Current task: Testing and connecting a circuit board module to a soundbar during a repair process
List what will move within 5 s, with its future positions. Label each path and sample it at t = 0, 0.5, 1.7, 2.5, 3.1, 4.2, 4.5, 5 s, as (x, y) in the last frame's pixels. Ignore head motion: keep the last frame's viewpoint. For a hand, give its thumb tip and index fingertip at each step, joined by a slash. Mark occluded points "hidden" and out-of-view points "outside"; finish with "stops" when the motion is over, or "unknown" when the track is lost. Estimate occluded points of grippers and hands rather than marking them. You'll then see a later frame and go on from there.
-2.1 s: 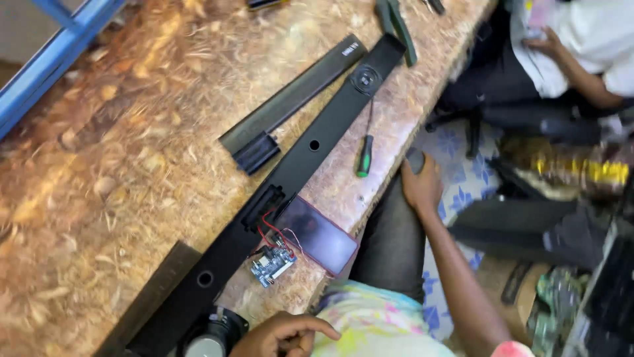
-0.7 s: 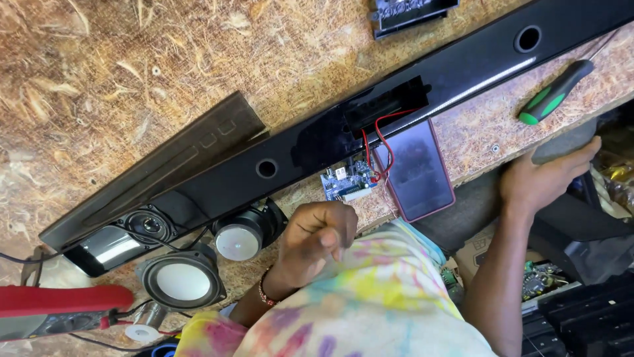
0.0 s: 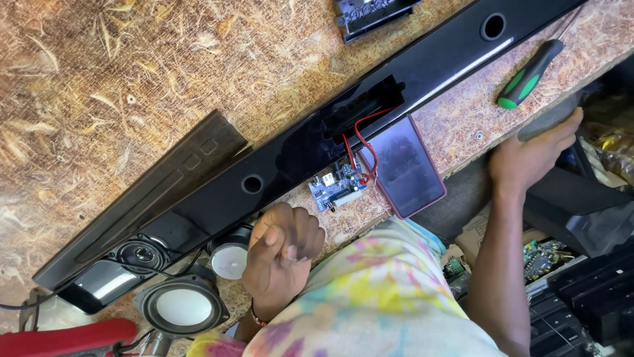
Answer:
blue circuit board module: (337, 186) (337, 186) (337, 186) (337, 186) (339, 178) (334, 226) (323, 227) (315, 221)
left hand: (279, 229)/(288, 253) (250, 229)/(275, 248) (188, 275)/(226, 288) (206, 263)/(233, 280) (243, 239)/(260, 257) (314, 244)/(312, 219) (304, 245)/(301, 219) (281, 237)/(294, 214)
right hand: (519, 125)/(583, 110) (532, 133)/(577, 106) (517, 119)/(521, 129) (525, 125)/(521, 133) (342, 192)/(351, 180) outside outside (404, 222)/(419, 199)

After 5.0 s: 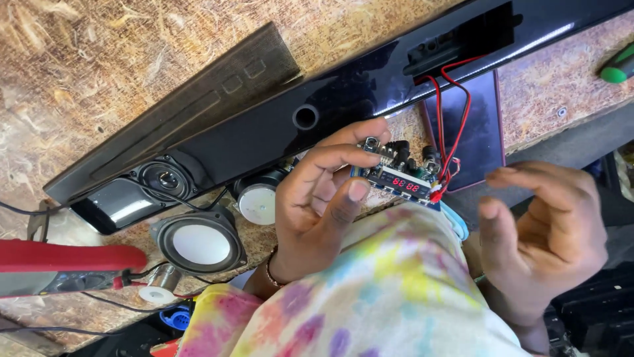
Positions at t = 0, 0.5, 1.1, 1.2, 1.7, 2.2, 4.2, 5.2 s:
blue circuit board module: (399, 176) (428, 172) (435, 168) (435, 171) (410, 184) (392, 183) (393, 191) (432, 198)
left hand: (360, 186)/(373, 164) (360, 185)/(367, 163) (356, 182)/(365, 168) (357, 180)/(366, 166) (347, 186)/(360, 171) (344, 186)/(350, 186) (349, 180)/(342, 185) (384, 196)/(382, 174)
right hand: (487, 195)/(505, 174) (469, 142)/(535, 86) (566, 157)/(536, 137) (503, 210)/(491, 161) (419, 207)/(443, 184) (413, 186)/(435, 173) outside/(458, 353) (502, 165)/(492, 151)

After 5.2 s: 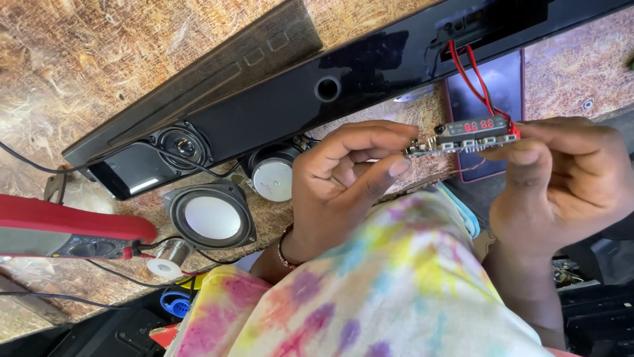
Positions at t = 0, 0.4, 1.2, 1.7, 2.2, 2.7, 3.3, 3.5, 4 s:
blue circuit board module: (463, 141) (458, 147) (444, 160) (456, 164) (430, 162) (428, 158) (419, 157) stops
left hand: (402, 166)/(401, 144) (404, 174)/(399, 146) (399, 172)/(380, 158) (411, 182)/(397, 162) (408, 171)/(404, 161) (387, 158)/(400, 155) (385, 153)/(382, 146) stops
right hand: (525, 141)/(513, 132) (526, 122)/(526, 142) (527, 161)/(533, 162) (462, 175)/(508, 165) (478, 170)/(473, 182) (469, 171)/(464, 179) (464, 171)/(463, 159) (469, 171)/(443, 176) (462, 162)/(445, 161)

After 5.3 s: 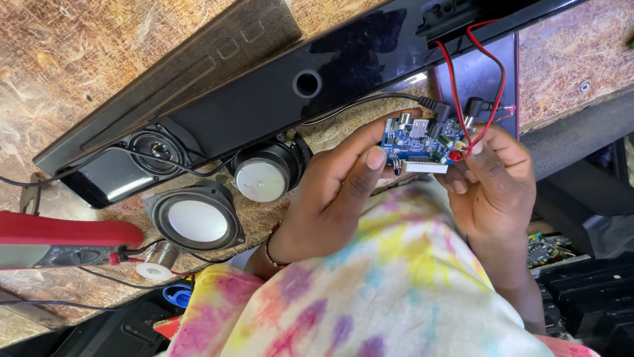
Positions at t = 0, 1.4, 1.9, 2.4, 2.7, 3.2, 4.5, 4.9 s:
left hand: (379, 155)/(414, 120) (389, 158)/(421, 117) (393, 171)/(420, 125) (393, 170)/(404, 98) (395, 171)/(413, 105) (387, 163)/(412, 103) (396, 170)/(409, 104) (393, 171)/(412, 105)
right hand: (472, 148)/(462, 151) (494, 154)/(466, 144) (490, 157)/(471, 149) (494, 156)/(474, 155) (496, 157)/(475, 154) (490, 153)/(472, 146) (484, 154)/(467, 136) (480, 150)/(465, 137)

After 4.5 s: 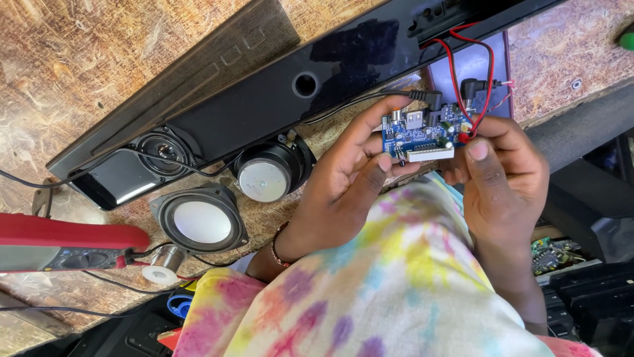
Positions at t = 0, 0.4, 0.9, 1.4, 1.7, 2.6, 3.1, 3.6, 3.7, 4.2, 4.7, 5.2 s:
blue circuit board module: (422, 134) (422, 133) (419, 132) (402, 147) (399, 140) (388, 143) (382, 134) (387, 138) (386, 137) (392, 136) (391, 131) (391, 129)
left hand: (389, 158)/(402, 98) (386, 158)/(404, 99) (387, 156)/(401, 99) (392, 160)/(398, 118) (392, 152)/(410, 94) (367, 151)/(393, 113) (354, 133)/(382, 102) (358, 139)/(380, 109) (357, 137)/(382, 108) (367, 151)/(405, 112) (390, 157)/(406, 107) (390, 147)/(424, 103)
right hand: (477, 145)/(461, 130) (473, 142)/(459, 131) (466, 135)/(481, 126) (443, 141)/(454, 143) (442, 144)/(453, 143) (622, 72)/(571, 85) (608, 53)/(566, 67) (606, 53)/(560, 71) (606, 54)/(563, 72) (601, 54)/(567, 70) (603, 50)/(559, 67) (601, 47)/(558, 68)

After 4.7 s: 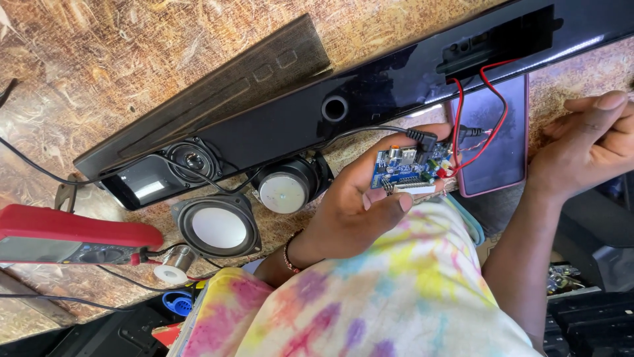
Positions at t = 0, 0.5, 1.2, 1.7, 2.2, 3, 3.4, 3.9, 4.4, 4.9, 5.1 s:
blue circuit board module: (412, 168) (412, 166) (414, 165) (412, 165) (417, 182) (417, 194) (422, 194) (428, 186) (433, 160) (446, 149) (450, 143)
left hand: (411, 194)/(427, 146) (410, 182)/(445, 145) (410, 183)/(434, 144) (412, 183)/(427, 150) (373, 158)/(432, 152) (367, 167)/(435, 146) (369, 169)/(430, 129) (396, 203)/(426, 149) (396, 167)/(412, 175) (414, 190)/(414, 171) (411, 187)/(418, 158)

